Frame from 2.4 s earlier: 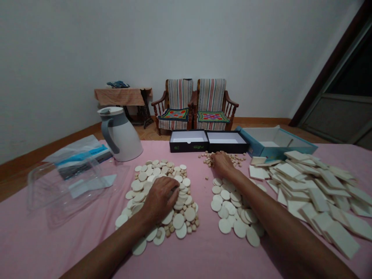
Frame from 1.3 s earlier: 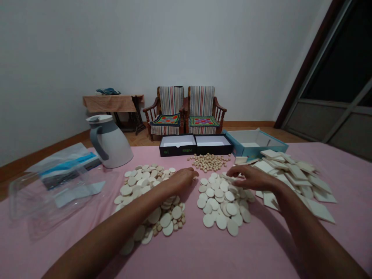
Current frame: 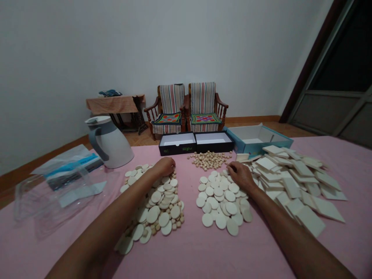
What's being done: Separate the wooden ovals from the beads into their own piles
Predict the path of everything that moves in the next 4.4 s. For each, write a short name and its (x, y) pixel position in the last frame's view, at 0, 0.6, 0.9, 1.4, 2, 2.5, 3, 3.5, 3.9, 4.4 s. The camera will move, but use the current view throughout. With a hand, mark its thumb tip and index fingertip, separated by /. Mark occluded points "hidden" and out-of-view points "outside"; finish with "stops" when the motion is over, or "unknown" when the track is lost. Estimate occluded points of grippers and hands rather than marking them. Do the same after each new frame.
flat wooden oval: (174, 168) (191, 166) (191, 166) (191, 166) (191, 165) hidden hidden hidden hidden hidden
flat wooden oval: hidden hidden hidden hidden hidden hidden (169, 184) (183, 162) (203, 174) hidden
left hand: (175, 169)/(175, 169) (170, 166)/(173, 164) (165, 172)/(169, 171) (179, 163)/(182, 162) (194, 163)/(191, 161) (192, 170)/(192, 169) (165, 188)/(169, 189) (181, 162)/(184, 162) (200, 174)/(202, 173) (164, 178)/(167, 177)
right hand: (229, 167)/(228, 170) (229, 167)/(228, 169) (229, 168)/(228, 170) (229, 167)/(228, 170) (229, 167)/(228, 169) (229, 167)/(228, 170) (229, 165)/(227, 167) (221, 172)/(219, 173) (221, 171)/(219, 173) (213, 171)/(210, 171)

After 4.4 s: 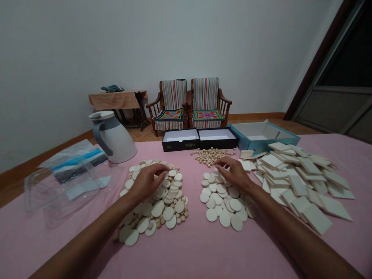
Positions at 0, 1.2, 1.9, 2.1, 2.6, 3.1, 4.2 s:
flat wooden oval: hidden (177, 177) (177, 177) (177, 177) (176, 178) (200, 173) hidden
left hand: (168, 172)/(171, 172) (161, 182)/(164, 181) (162, 183)/(164, 181) stops
right hand: (217, 167)/(214, 167) (198, 182)/(190, 178) (212, 172)/(206, 171) (229, 168)/(225, 171) (179, 181)/(177, 177) (204, 177)/(200, 173) (177, 179)/(173, 175)

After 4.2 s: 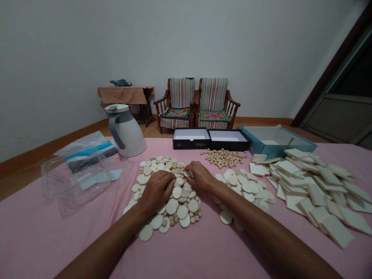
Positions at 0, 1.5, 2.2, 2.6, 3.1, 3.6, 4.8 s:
flat wooden oval: hidden (190, 178) (216, 176) hidden hidden hidden hidden
flat wooden oval: hidden hidden hidden hidden (187, 180) (231, 181) hidden
right hand: (190, 177)/(186, 173) (194, 182)/(191, 180) (217, 180)/(211, 175) (231, 180)/(225, 175) (191, 182)/(186, 179) (235, 187)/(227, 181) (239, 181)/(236, 176)

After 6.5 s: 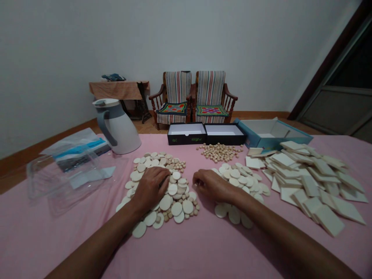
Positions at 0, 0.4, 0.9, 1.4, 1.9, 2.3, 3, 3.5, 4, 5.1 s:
small wooden bead: (196, 184) (202, 158) hidden hidden hidden hidden hidden hidden hidden hidden
small wooden bead: hidden hidden hidden (182, 166) (197, 147) hidden hidden hidden hidden hidden
right hand: (200, 185)/(195, 185) (206, 160)/(200, 157) (192, 162)/(189, 162) (187, 165)/(183, 164) (200, 151)/(195, 150) (183, 165)/(178, 162) (184, 160)/(179, 159) (189, 159)/(186, 159) (181, 167)/(179, 164) (181, 166)/(177, 165)

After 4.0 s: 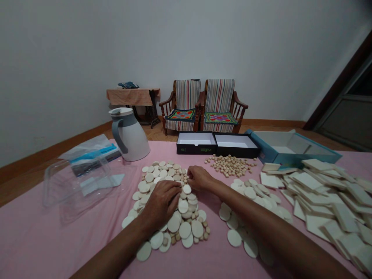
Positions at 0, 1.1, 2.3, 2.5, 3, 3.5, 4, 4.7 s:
left hand: (179, 195)/(185, 193) (179, 195)/(185, 193) (181, 168)/(184, 167) (180, 170)/(183, 171) (181, 174)/(178, 177) (187, 176)/(190, 179) (188, 178)/(190, 178) (195, 173)/(196, 174)
right hand: (191, 180)/(188, 176) (191, 178)/(186, 177) (228, 205)/(222, 204) (227, 209)/(220, 209) (222, 212)/(218, 215) (226, 220)/(225, 221) (221, 211)/(220, 215) (221, 211)/(219, 214)

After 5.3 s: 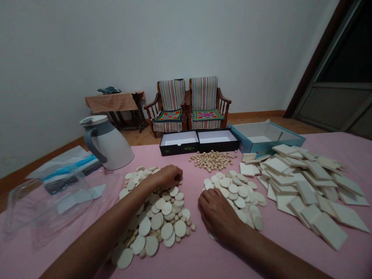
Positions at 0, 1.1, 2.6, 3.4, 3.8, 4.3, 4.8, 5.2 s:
small wooden bead: hidden hidden hidden hidden hidden (182, 185) (185, 166) hidden
left hand: (177, 182)/(179, 182) (184, 173)/(186, 172) (172, 179)/(174, 179) (179, 170)/(182, 169) (182, 180)/(185, 182) (180, 184)/(180, 183) (183, 170)/(186, 168) (172, 185)/(178, 187)

